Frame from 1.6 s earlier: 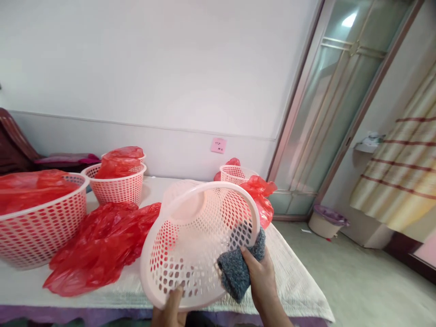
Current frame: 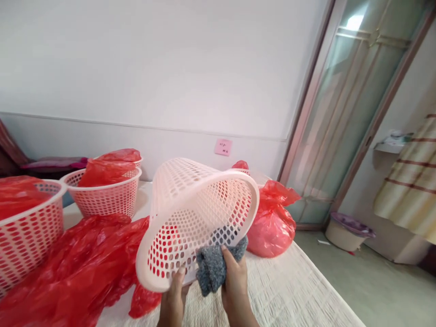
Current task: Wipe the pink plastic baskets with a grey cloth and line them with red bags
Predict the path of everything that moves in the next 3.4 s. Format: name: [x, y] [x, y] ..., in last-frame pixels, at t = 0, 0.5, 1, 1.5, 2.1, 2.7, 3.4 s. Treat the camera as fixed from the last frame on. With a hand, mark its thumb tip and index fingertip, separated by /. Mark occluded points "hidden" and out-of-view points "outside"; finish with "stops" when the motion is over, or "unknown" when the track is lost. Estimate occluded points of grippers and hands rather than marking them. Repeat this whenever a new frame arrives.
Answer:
pink perforated plastic basket: [194, 223] [217, 229] [194, 227] [191, 231] [188, 232] [194, 226] [218, 234]
grey cloth: [217, 263] [250, 273] [211, 287] [218, 288] [230, 282] [210, 302] [234, 274]
left hand: [182, 257]/[182, 246] [196, 277]/[185, 255] [192, 271]/[192, 263] [203, 275]/[200, 262] [202, 280]/[198, 259] [191, 269]/[188, 258] [192, 269]/[189, 260]
right hand: [226, 242]/[229, 236] [251, 255]/[256, 252] [216, 265]/[219, 255] [216, 269]/[220, 257] [227, 265]/[229, 263] [209, 277]/[208, 269] [238, 263]/[235, 258]

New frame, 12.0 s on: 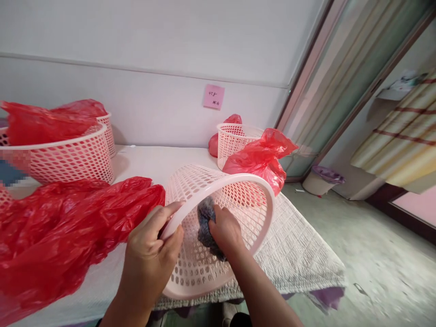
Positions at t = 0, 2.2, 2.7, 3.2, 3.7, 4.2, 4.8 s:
pink perforated plastic basket: [215, 229] [214, 204] [219, 204] [225, 204] [199, 194] [203, 214] hidden
grey cloth: [210, 227] [180, 248] [191, 239] [200, 232] [193, 222] [184, 238] [181, 224]
left hand: [179, 221]/[184, 206] [192, 239]/[191, 228] unknown
right hand: [213, 223]/[211, 212] [185, 231]/[172, 212] unknown

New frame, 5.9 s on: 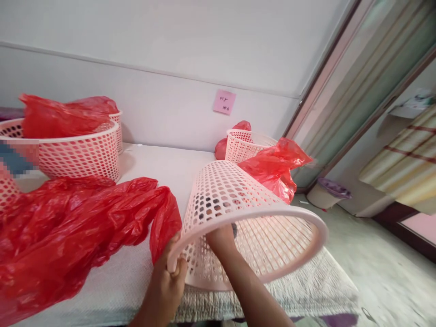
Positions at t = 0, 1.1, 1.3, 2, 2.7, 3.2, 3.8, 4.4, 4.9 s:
pink perforated plastic basket: [238, 227] [206, 222] [207, 217] [221, 216] [228, 242] [220, 229] [237, 209] [248, 241] [239, 241]
grey cloth: [223, 225] [186, 251] [184, 248] [201, 233] [213, 235] [198, 254] [212, 232] [207, 226] [205, 237]
left hand: [185, 253]/[185, 250] [155, 223]/[158, 227] [161, 223]/[161, 226] [181, 235]/[182, 237] [166, 231]/[167, 223] [164, 219]/[166, 212] [217, 267]/[206, 232] [208, 267]/[207, 250] [181, 247]/[179, 240]
right hand: [202, 222]/[202, 210] [168, 285]/[170, 248] [170, 276]/[169, 245] [200, 243]/[194, 240] [208, 239]/[204, 238] [180, 286]/[178, 249] [201, 233]/[207, 214] [211, 233]/[203, 221] [206, 237]/[199, 220]

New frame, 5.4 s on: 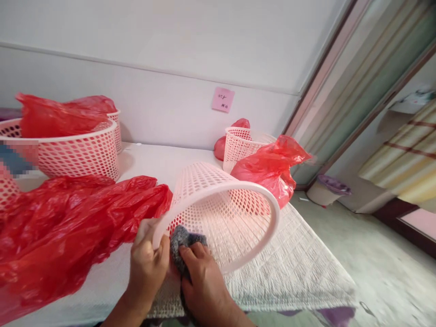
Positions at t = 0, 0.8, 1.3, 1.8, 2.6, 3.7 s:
pink perforated plastic basket: [217, 218] [212, 214] [235, 206] [230, 211] hidden [222, 224]
grey cloth: [185, 245] [195, 253] [209, 243] [204, 261] [228, 234] [205, 255]
left hand: [166, 232]/[171, 227] [168, 226]/[164, 213] [202, 264]/[186, 231] [203, 266]/[200, 242] unknown
right hand: [192, 268]/[182, 254] [179, 281]/[179, 247] [199, 233]/[204, 224] [198, 244]/[189, 234] [203, 222]/[201, 215] [187, 287]/[188, 248]

